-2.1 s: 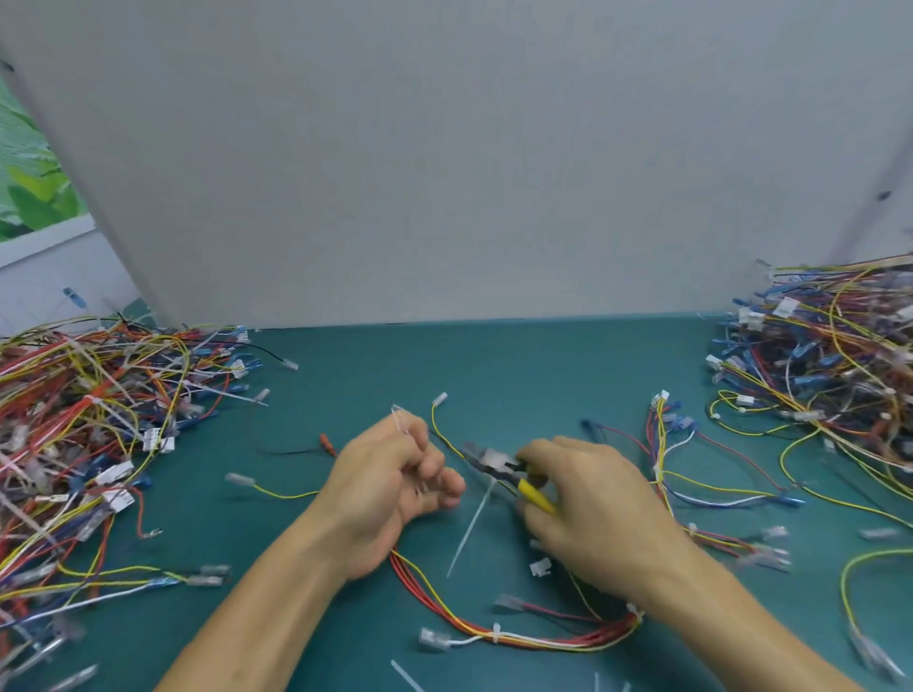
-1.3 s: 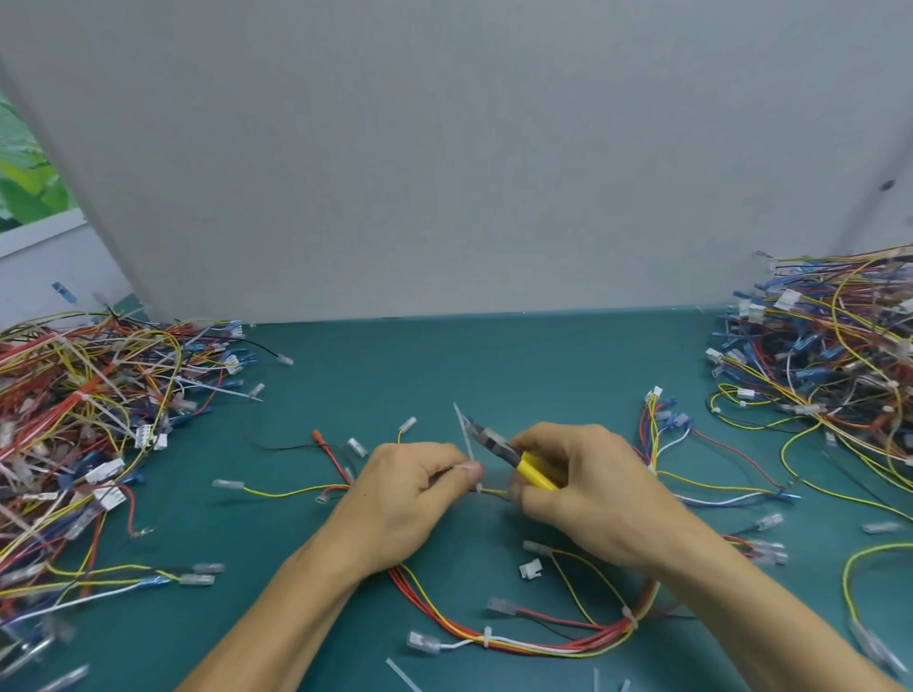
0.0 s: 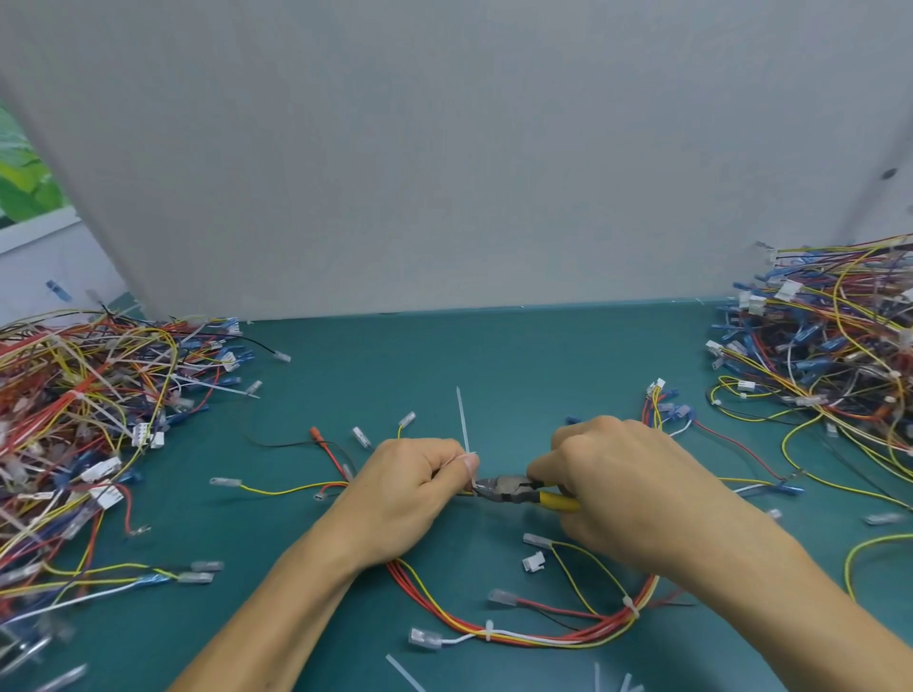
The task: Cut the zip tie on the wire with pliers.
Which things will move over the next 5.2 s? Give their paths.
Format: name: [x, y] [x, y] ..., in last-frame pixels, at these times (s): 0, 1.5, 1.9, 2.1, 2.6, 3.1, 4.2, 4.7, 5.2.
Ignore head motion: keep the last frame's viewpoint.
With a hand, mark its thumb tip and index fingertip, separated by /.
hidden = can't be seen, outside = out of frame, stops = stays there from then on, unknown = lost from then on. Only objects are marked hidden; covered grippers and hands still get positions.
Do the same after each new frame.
yellow-handled cutting pliers: [536, 495] [694, 407] [652, 431] [627, 441] [635, 428] [710, 371] [755, 327] [635, 355] [722, 351]
red and yellow wire harness: [549, 641] [628, 676] [628, 676] [604, 678] [589, 642] [584, 547] [584, 382] [573, 479] [574, 417]
right hand: [565, 485]/[553, 488] [669, 421]/[698, 430] [633, 447]/[654, 444] [598, 459]/[641, 445] [644, 451]/[646, 437] [657, 374]/[669, 374] [671, 307]/[697, 310] [576, 371]/[591, 365] [657, 334]/[679, 329]

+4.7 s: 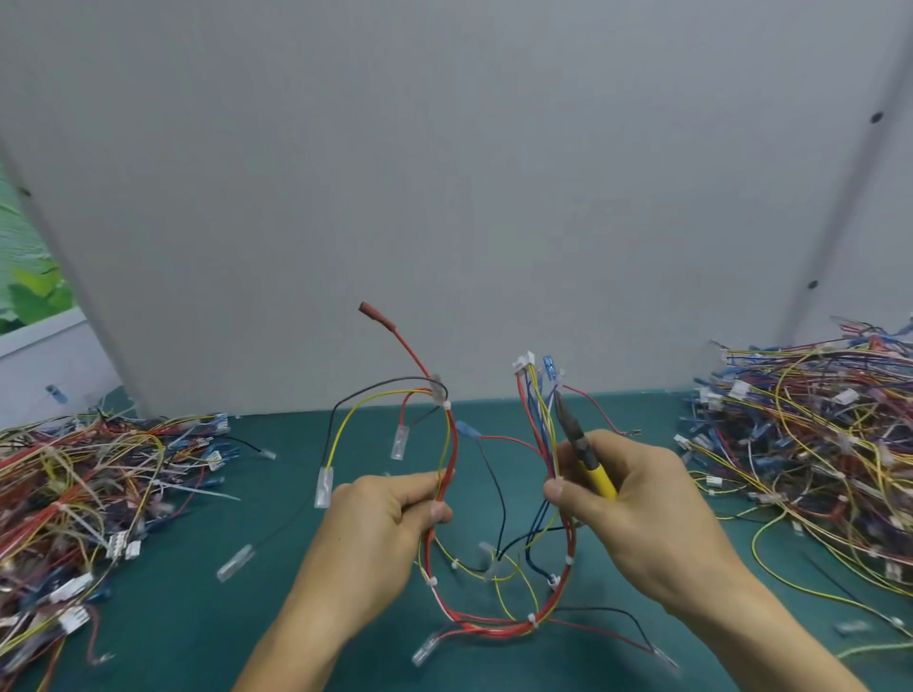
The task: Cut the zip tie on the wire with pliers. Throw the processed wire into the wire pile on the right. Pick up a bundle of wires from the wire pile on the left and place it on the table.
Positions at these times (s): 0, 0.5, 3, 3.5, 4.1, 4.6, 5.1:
yellow-handled cutting pliers: [592, 468] [672, 461] outside [637, 452] [527, 630] stops
red and yellow wire harness: [506, 628] [506, 568] outside hidden hidden hidden hidden
left hand: [442, 501]/[449, 490] [404, 472]/[404, 457] unknown
right hand: [541, 482]/[553, 478] [615, 443]/[633, 440] [835, 377]/[829, 372] [646, 485]/[673, 466] [522, 601]/[560, 631] [515, 592]/[558, 628] [514, 594]/[556, 624]

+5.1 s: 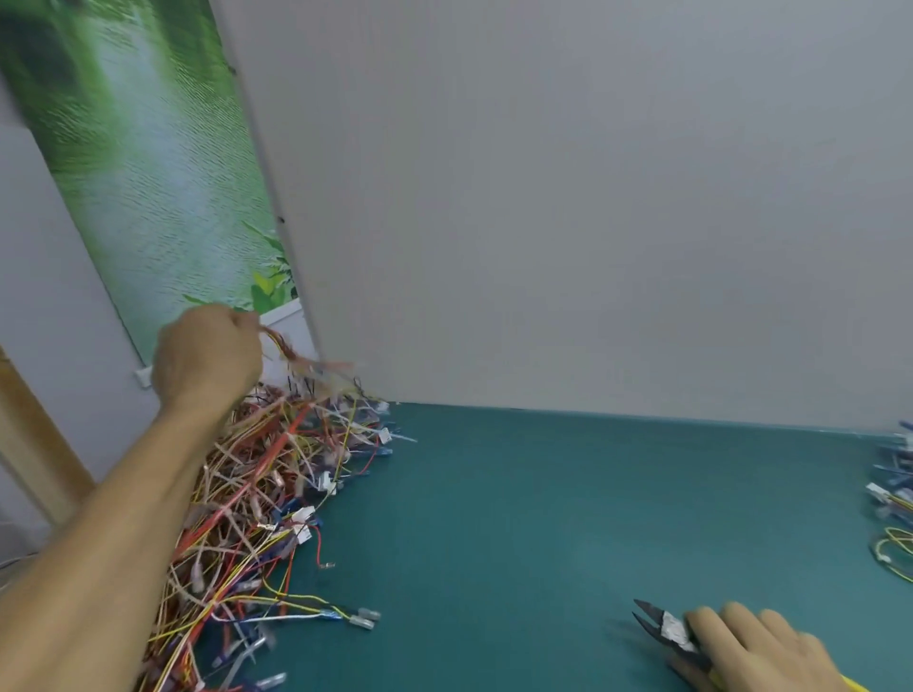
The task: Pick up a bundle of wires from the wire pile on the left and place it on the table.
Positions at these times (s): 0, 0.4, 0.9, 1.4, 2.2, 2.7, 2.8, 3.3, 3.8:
yellow-handled cutting pliers: [683, 636] [685, 639] [683, 639] [682, 635] [686, 639] [882, 502] [854, 527] [860, 491] hidden
red and yellow wire harness: [264, 350] [275, 393] [303, 401] [295, 358] [367, 139] [565, 470] [584, 509] [616, 455] hidden
left hand: [247, 315]/[245, 348] [269, 360]/[253, 378] [332, 378]/[307, 391] [291, 332]/[293, 335] outside/[366, 55] [742, 421]/[753, 416] [750, 479]/[765, 481] [639, 627]/[621, 635] unknown
right hand: [682, 599]/[716, 647] [680, 606]/[710, 646] [676, 594]/[716, 648] [671, 598]/[712, 646] [651, 593]/[706, 651] [832, 437]/[770, 451] [811, 441]/[768, 472] [799, 408]/[803, 417] unknown

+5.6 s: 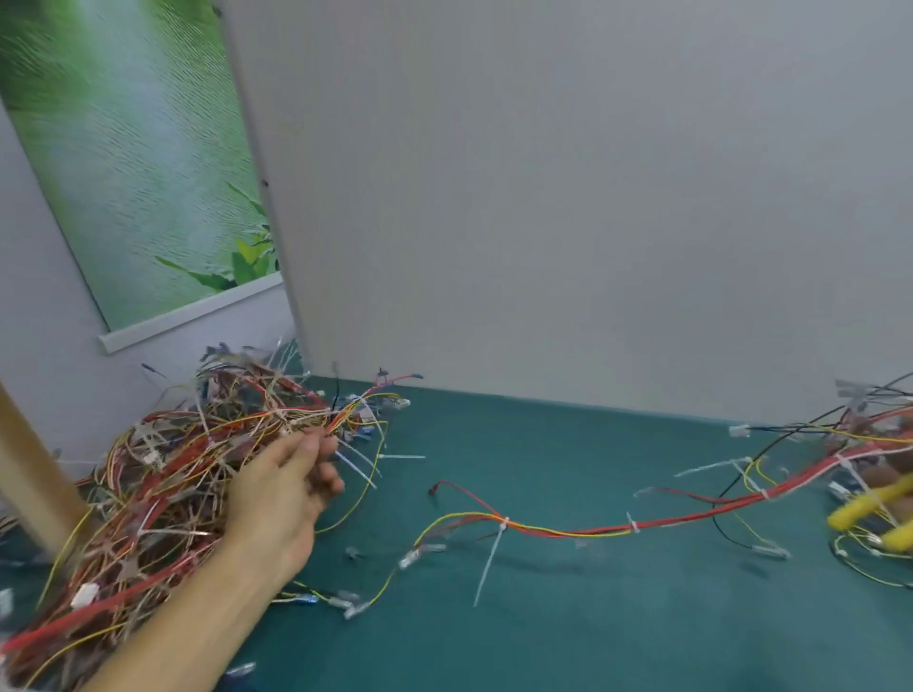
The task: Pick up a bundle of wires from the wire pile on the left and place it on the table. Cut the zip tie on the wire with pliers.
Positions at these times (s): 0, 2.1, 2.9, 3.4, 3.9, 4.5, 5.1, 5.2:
red and yellow wire harness: hidden hidden hidden hidden hidden [711, 563] [692, 480] [711, 436]

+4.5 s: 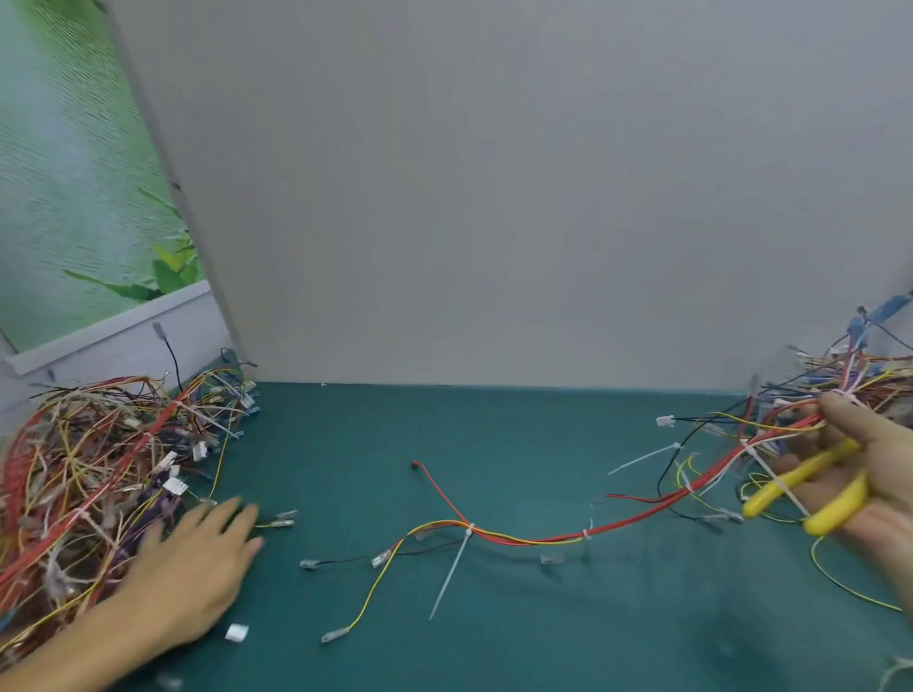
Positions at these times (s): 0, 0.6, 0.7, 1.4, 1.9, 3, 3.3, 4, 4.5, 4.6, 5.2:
yellow-handled cutting pliers: [827, 478] [797, 401] [843, 397] [755, 558] [757, 551] outside [832, 558] [766, 522] [771, 539] [781, 565] [684, 487]
red and yellow wire harness: [625, 522] [595, 447] [606, 404] [564, 623] [560, 591] [572, 608] [571, 603] [546, 599] [530, 515] [525, 517] [513, 498]
left hand: [256, 532]/[254, 495] [486, 465]/[515, 507] [451, 417]/[483, 427] [432, 491]/[433, 465] [423, 476]/[422, 455] [412, 473]/[411, 456] [411, 474]/[411, 457] [393, 466]/[384, 458] [372, 479]/[355, 479] [368, 479]/[353, 480] [360, 460]/[346, 464]
right hand: [806, 388]/[806, 403] [756, 318]/[780, 330] [787, 315]/[803, 329] [687, 536]/[689, 532] [691, 527]/[695, 519] outside/[903, 683] [753, 552]/[781, 535] [694, 499]/[686, 489] [728, 484]/[729, 489] [725, 500]/[744, 505] [625, 490]/[633, 486]

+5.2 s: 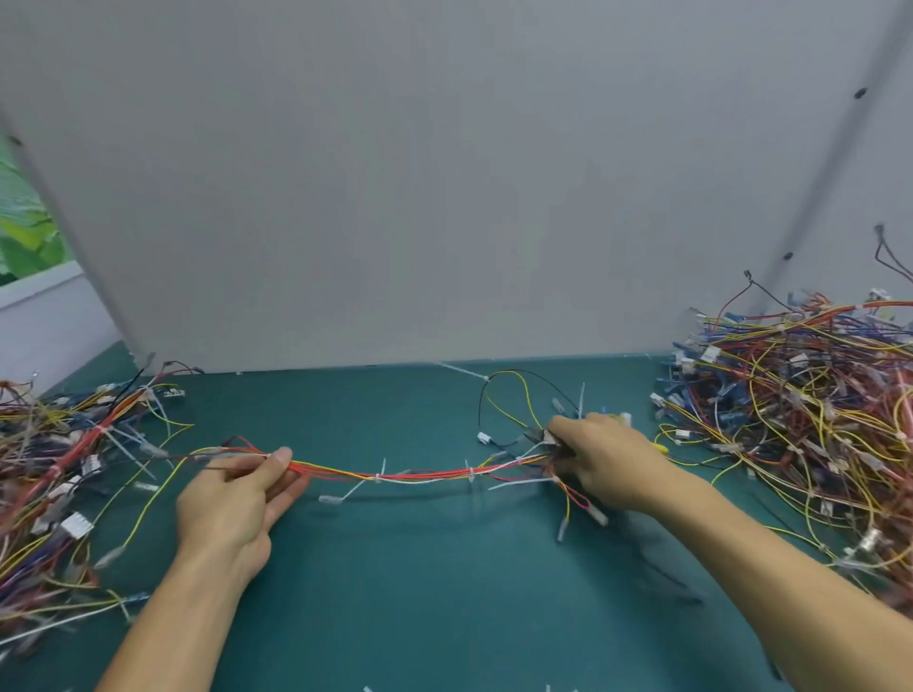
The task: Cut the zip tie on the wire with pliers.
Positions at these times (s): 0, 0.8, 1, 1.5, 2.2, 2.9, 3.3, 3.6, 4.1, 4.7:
yellow-handled cutting pliers: [606, 445] [630, 511] [613, 539] [596, 505] [686, 517] [695, 484] [669, 489] [698, 472] [656, 508] [643, 518]
red and yellow wire harness: [449, 474] [468, 534] [470, 535] [472, 516] [483, 545] [452, 541] [450, 545] [432, 542] [491, 541] [498, 546]
left hand: [284, 452]/[268, 459] [372, 414]/[354, 459] [544, 387]/[518, 430] [511, 386]/[486, 391] [484, 571]/[488, 544] [580, 575]/[576, 550] [586, 582]/[575, 565] [577, 516]/[576, 506] [598, 490]/[595, 471] [580, 485]/[587, 493]
right hand: [554, 453]/[562, 449] [597, 559]/[612, 521] [592, 582]/[605, 546] [580, 513]/[581, 504] [635, 546]/[619, 479] [680, 474]/[645, 466] [645, 505]/[638, 518] [678, 483]/[702, 498] [672, 503]/[660, 499] [645, 512]/[641, 502]

